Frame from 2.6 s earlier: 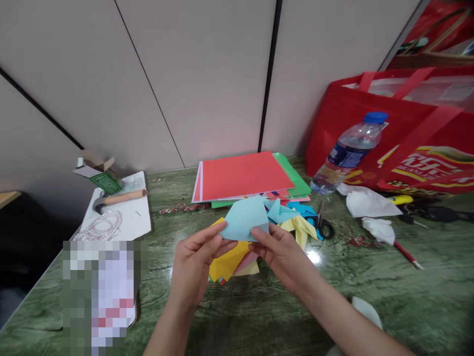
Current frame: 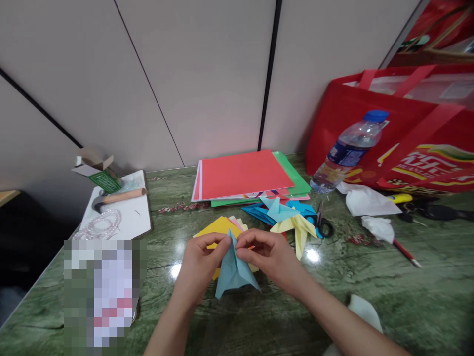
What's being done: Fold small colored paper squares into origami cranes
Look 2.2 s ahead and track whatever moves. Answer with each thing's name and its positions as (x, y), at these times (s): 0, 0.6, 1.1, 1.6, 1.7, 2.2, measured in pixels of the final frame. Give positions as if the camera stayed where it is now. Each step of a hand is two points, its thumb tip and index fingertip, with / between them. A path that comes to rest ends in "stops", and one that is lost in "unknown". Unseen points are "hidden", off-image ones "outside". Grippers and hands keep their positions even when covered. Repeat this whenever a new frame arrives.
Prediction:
right hand: (236, 254)/(237, 251) (239, 249)/(240, 239) (238, 251)/(240, 245) (236, 260)/(235, 245) (237, 259)/(235, 244) (237, 264)/(236, 246)

